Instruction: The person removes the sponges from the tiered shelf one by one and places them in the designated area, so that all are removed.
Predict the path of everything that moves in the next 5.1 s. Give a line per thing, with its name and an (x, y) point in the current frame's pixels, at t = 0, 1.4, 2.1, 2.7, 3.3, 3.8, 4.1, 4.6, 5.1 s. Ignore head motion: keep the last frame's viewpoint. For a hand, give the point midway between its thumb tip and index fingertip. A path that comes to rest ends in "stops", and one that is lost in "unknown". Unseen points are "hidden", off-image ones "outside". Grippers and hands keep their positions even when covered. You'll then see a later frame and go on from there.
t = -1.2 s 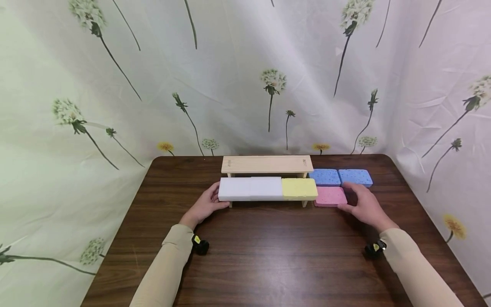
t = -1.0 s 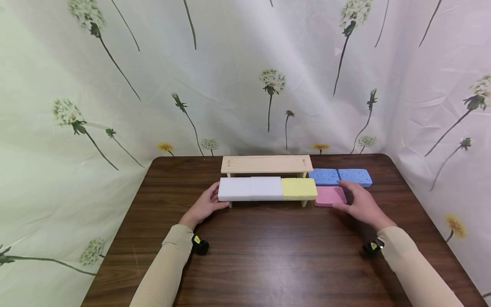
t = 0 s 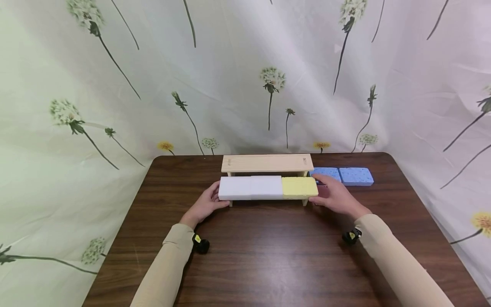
yellow sponge: (300, 187) (312, 190) (326, 191) (338, 191) (356, 191) (366, 191) (368, 193) (369, 195) (367, 197)
right hand: (301, 187) (312, 190) (326, 191) (339, 191) (357, 191) (367, 192) (369, 194) (370, 196) (368, 198)

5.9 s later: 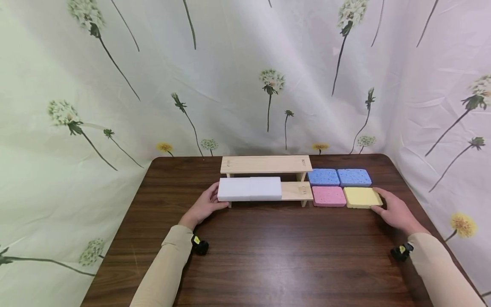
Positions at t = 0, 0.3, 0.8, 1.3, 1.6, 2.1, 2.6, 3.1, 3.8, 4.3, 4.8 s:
right hand: (363, 198) (361, 197) (361, 195) (360, 196) (359, 194) (341, 188) (312, 187) (288, 186) (273, 189) (269, 188) (266, 186)

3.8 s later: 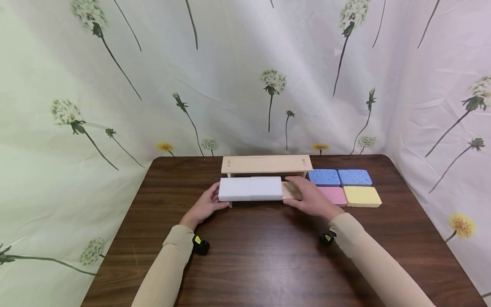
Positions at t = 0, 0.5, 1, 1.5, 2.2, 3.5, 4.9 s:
white sponge: (266, 188) (266, 188) (267, 188) (270, 189) (278, 191) (299, 200) (320, 213)
right hand: (274, 189) (270, 188) (267, 186) (270, 188) (279, 190) (299, 200) (321, 214)

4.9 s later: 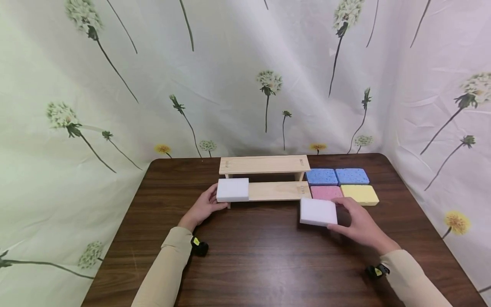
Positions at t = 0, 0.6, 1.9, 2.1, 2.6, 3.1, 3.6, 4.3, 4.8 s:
white sponge: (318, 212) (326, 218) (335, 217) stops
right hand: (319, 213) (325, 218) (335, 216) (335, 216) (335, 214) (326, 204) (298, 200) (267, 195) (253, 191)

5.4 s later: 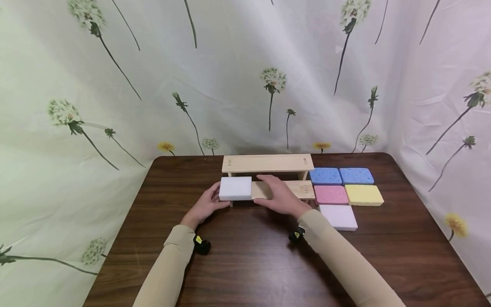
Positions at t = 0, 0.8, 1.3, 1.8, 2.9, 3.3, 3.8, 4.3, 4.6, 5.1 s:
white sponge: (236, 188) (235, 188) (235, 189) (237, 191) (251, 195) (259, 196) (275, 197) (292, 199) (303, 200) (323, 202)
right hand: (246, 188) (238, 187) (238, 188) (240, 189) (253, 193) (261, 195) (277, 197) (294, 199) (305, 200) (324, 202)

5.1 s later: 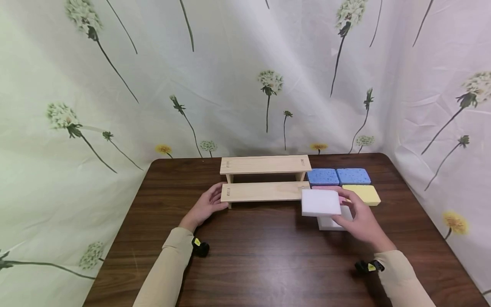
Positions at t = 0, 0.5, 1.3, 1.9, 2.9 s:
white sponge: (321, 203) (341, 205) (370, 210) (378, 219) (372, 217)
right hand: (322, 202) (343, 205) (371, 210) (380, 220) (375, 217)

